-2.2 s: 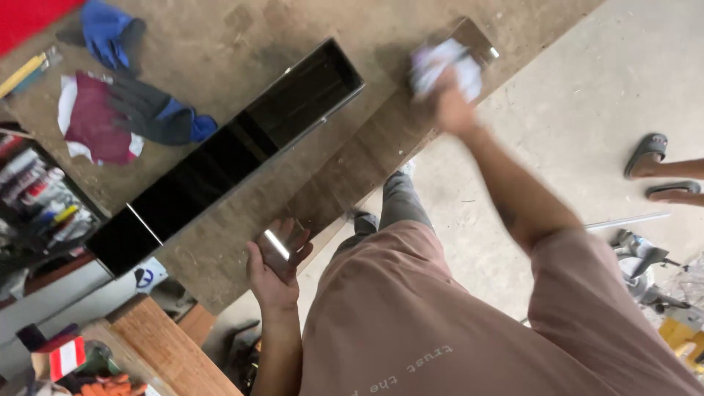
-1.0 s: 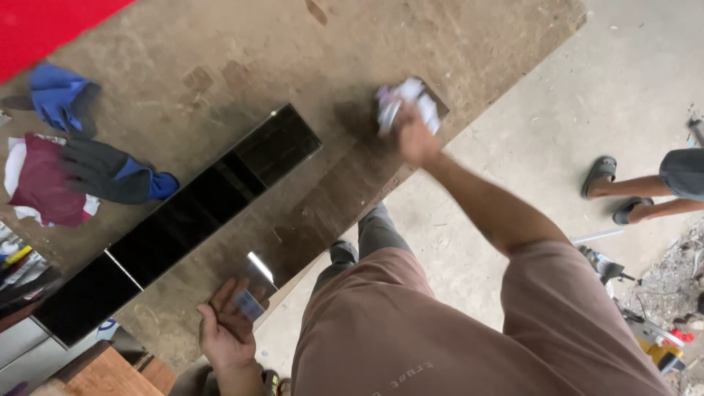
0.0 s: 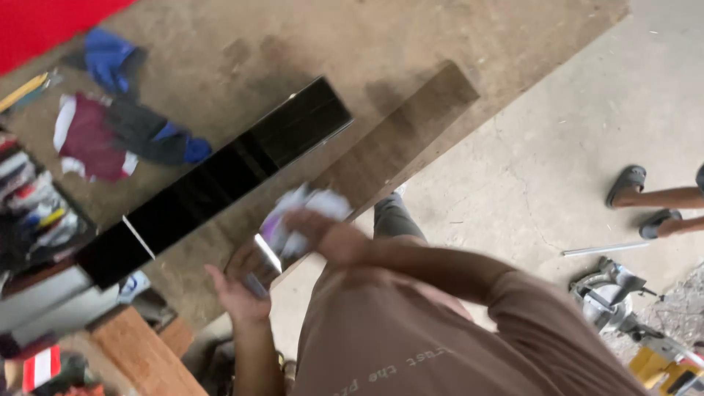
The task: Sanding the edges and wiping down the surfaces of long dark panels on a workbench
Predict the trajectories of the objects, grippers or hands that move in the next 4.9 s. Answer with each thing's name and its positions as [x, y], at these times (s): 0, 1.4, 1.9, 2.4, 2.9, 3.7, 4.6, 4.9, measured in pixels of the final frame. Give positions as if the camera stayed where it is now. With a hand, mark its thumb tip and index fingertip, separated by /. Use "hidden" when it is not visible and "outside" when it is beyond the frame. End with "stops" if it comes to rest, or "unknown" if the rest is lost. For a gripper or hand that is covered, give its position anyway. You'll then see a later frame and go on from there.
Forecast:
white and purple rag: [303, 220] [342, 232] [358, 244] [334, 218] [249, 315] [325, 196] [516, 3] [378, 123]
long tinted glass panel: [357, 176] [350, 219] [363, 243] [360, 228] [340, 202] [348, 183] [346, 186] [344, 189]
left hand: [206, 265]/[250, 242] [240, 293]/[271, 267] [243, 389]/[197, 324] [284, 315]/[288, 290] [278, 279]/[290, 290] [278, 285]/[269, 299] [260, 313]/[272, 293] unknown
right hand: [303, 250]/[285, 225] [343, 260]/[329, 245] [365, 283]/[355, 255] [337, 245]/[352, 231] [269, 325]/[241, 307] [352, 247]/[337, 245] [525, 12]/[516, 12] [385, 149]/[371, 113]

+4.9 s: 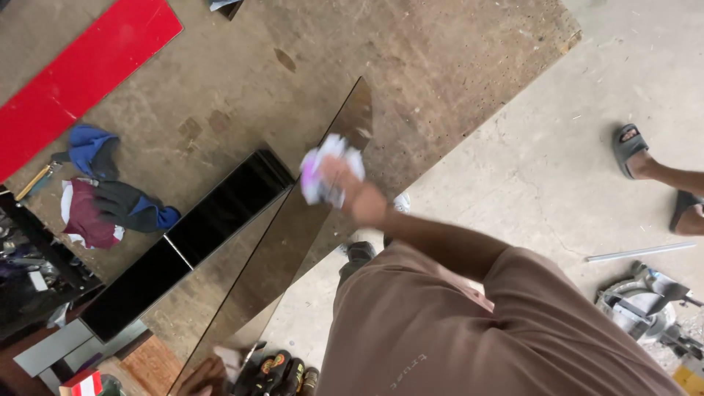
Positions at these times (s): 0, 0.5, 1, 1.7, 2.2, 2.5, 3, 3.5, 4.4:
white and purple rag: [331, 172] [350, 123] [374, 113] [361, 117] [280, 292] [301, 249] [262, 352] [237, 347] [264, 330]
long tinted glass panel: [294, 246] [302, 242] [314, 238] [317, 231] [307, 234] [281, 266] [280, 273] [254, 304] [276, 269]
right hand: [341, 196]/[323, 164] [394, 129]/[395, 127] [358, 126]/[361, 123] [353, 130]/[345, 122] [275, 329]/[266, 311] [284, 298]/[279, 284] outside/[264, 375] outside/[241, 371] [253, 372]/[253, 350]

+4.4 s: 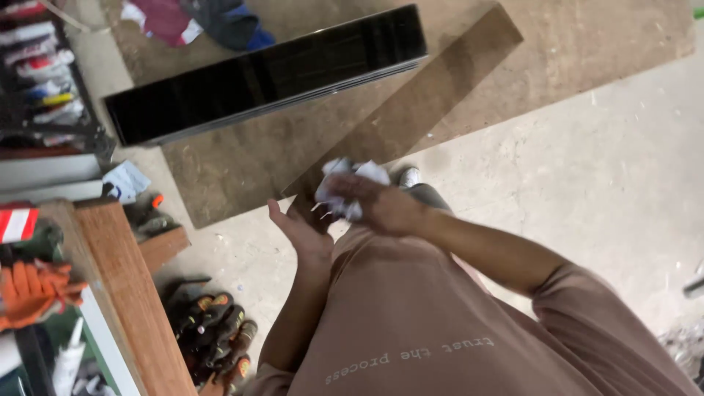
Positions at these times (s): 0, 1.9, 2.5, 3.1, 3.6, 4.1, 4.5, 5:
white and purple rag: [351, 187] [587, 3] [587, 3] [587, 3] [587, 3] [587, 3] [587, 3] outside
long tinted glass panel: [405, 118] hidden [447, 102] outside outside outside outside outside
right hand: [344, 215]/[341, 197] [610, 0]/[506, 47] [554, 35]/[522, 39] outside outside outside outside [525, 25]/outside

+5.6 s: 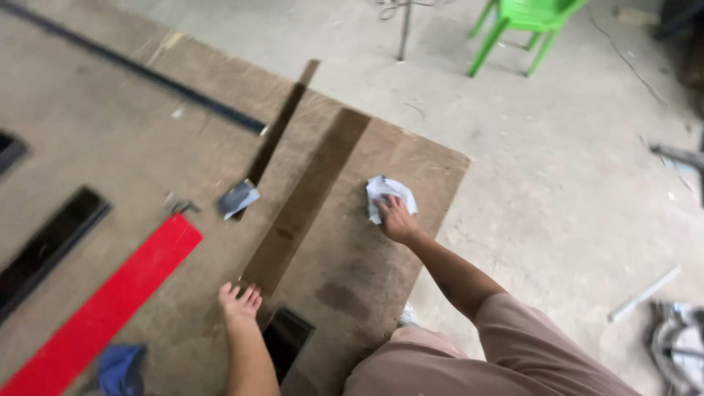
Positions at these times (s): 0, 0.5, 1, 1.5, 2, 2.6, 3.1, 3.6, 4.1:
white and purple rag: [391, 199] [328, 202] [225, 394] [313, 247] [328, 316] [319, 335] [323, 335] [327, 334] outside
long tinted glass panel: [305, 204] [314, 189] stops
long tinted glass panel: [284, 343] [284, 343] [284, 343] [284, 343] [257, 392] [267, 373] [272, 360] [269, 359] [243, 388]
left hand: [228, 279]/[237, 285] [285, 236]/[286, 230] [349, 237]/[349, 233] outside outside outside outside outside outside
right hand: [379, 225]/[373, 201] [327, 214]/[327, 206] [213, 375]/[219, 364] [329, 236]/[329, 228] [305, 273]/[328, 276] [294, 329]/[303, 310] [301, 318]/[307, 308] [305, 313]/[309, 308] [309, 371]/[314, 369]

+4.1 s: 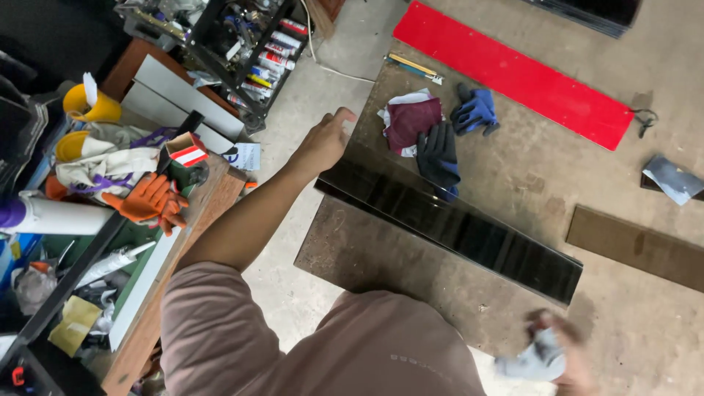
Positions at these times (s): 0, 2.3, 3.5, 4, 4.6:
white and purple rag: [532, 359] hidden [645, 379] [568, 287] [593, 306]
long tinted glass panel: [451, 220] [670, 358] [676, 331] [668, 339] [685, 322]
left hand: [338, 134]/[352, 122] [532, 316]/[548, 288] [535, 246]/[556, 261] [518, 242]/[538, 262] [518, 234]/[556, 258]

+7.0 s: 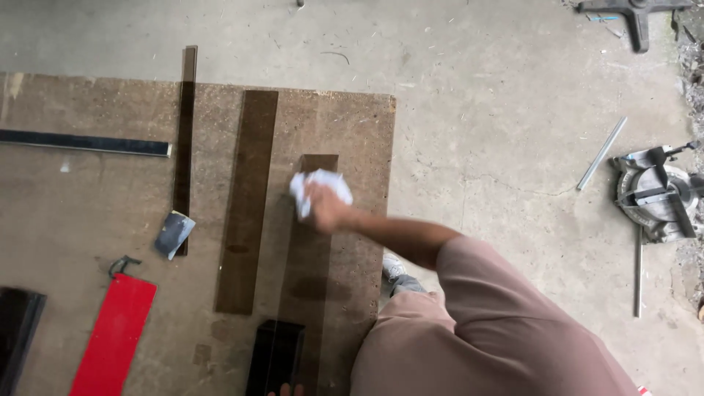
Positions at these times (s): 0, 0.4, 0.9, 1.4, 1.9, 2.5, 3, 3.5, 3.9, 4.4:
white and purple rag: [319, 192] [305, 221] [278, 362] [298, 305] outside [314, 352] [315, 245] [340, 166] [346, 138] outside
long tinted glass panel: hidden hidden [299, 294] [295, 310] [306, 310] [302, 308] [307, 297] [301, 295] [306, 292] [291, 300]
right hand: [316, 204]/[306, 196] [299, 231]/[290, 228] [298, 388]/[263, 360] [314, 324]/[277, 315] outside [331, 379]/[297, 371] [322, 263]/[302, 261] [344, 179]/[325, 174] [345, 135]/[337, 129] outside

